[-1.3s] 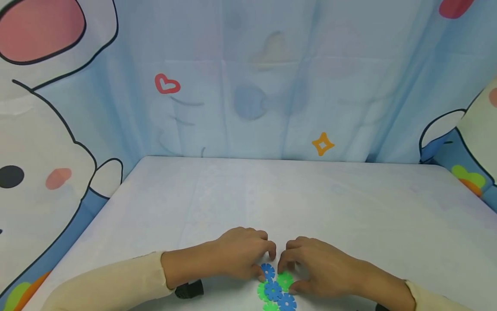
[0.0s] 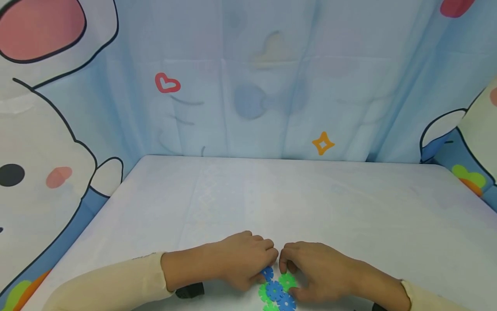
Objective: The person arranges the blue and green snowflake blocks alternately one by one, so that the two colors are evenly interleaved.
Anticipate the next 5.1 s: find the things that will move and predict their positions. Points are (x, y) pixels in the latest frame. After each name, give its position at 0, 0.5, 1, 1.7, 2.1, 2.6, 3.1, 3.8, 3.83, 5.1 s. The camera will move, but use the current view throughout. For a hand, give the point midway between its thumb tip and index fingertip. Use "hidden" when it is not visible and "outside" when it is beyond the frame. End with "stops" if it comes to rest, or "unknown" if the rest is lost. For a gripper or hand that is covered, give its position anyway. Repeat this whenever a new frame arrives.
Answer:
blue snowflake block: (266, 273) (264, 275) (258, 260) (259, 258) (258, 252) (256, 213) (242, 199) (237, 210) stops
green snowflake block: (287, 282) (286, 282) (283, 283) (284, 284) (280, 275) (273, 215) (261, 199) (259, 212) (259, 212) (252, 211)
left hand: (278, 270) (277, 269) (270, 259) (275, 258) (274, 252) (270, 212) (258, 199) (252, 208) stops
right hand: (298, 278) (297, 279) (294, 280) (293, 282) (290, 271) (286, 213) (274, 199) (273, 211) (273, 210) (268, 208)

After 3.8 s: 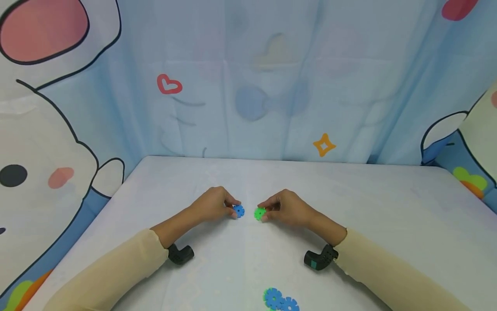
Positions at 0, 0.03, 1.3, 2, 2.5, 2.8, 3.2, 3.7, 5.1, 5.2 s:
left hand: (253, 209) (253, 209) (255, 211) (255, 211) (255, 211) (255, 211) (254, 210) (253, 210) (263, 206) (265, 208)
right hand: (274, 212) (274, 212) (269, 209) (269, 210) (269, 210) (269, 210) (268, 210) (269, 210) (276, 244) (276, 253)

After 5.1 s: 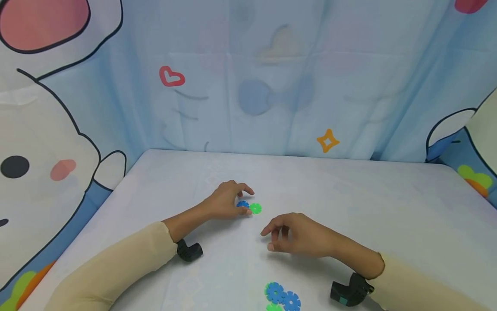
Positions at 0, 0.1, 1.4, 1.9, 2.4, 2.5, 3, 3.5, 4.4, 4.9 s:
right hand: (279, 240) (279, 249) (302, 301) (301, 298) (300, 298) (300, 298) (297, 296) (300, 296) (301, 301) (301, 304)

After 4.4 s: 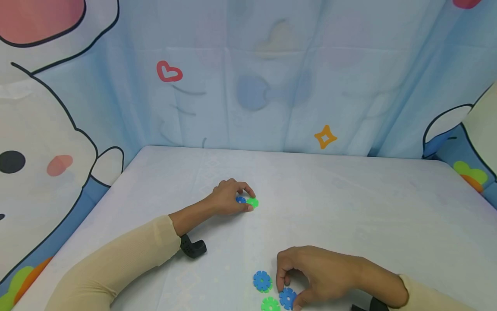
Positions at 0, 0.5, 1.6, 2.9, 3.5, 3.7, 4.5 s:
blue snowflake block: (288, 299) (288, 300) (282, 279) (266, 201) stops
right hand: (298, 295) (298, 298) (294, 275) (278, 202) stops

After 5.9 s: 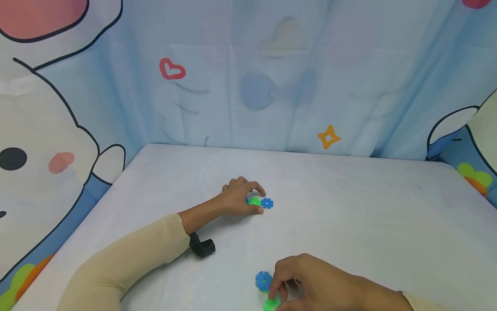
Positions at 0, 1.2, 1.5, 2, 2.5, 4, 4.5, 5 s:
green snowflake block: (272, 305) (272, 306) (272, 303) (275, 304) (278, 308) (280, 309) (280, 309) (282, 279)
right hand: (286, 299) outside (282, 308) (287, 304) (289, 309) outside outside (293, 278)

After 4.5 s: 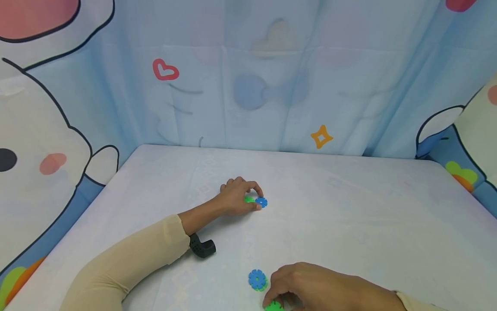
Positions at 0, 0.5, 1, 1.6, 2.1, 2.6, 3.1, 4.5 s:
green snowflake block: (274, 307) (276, 277) (278, 218) (277, 188) (273, 197) (273, 200) stops
right hand: (284, 309) (286, 275) (289, 218) (288, 190) (285, 197) (285, 201) (285, 201) (282, 217)

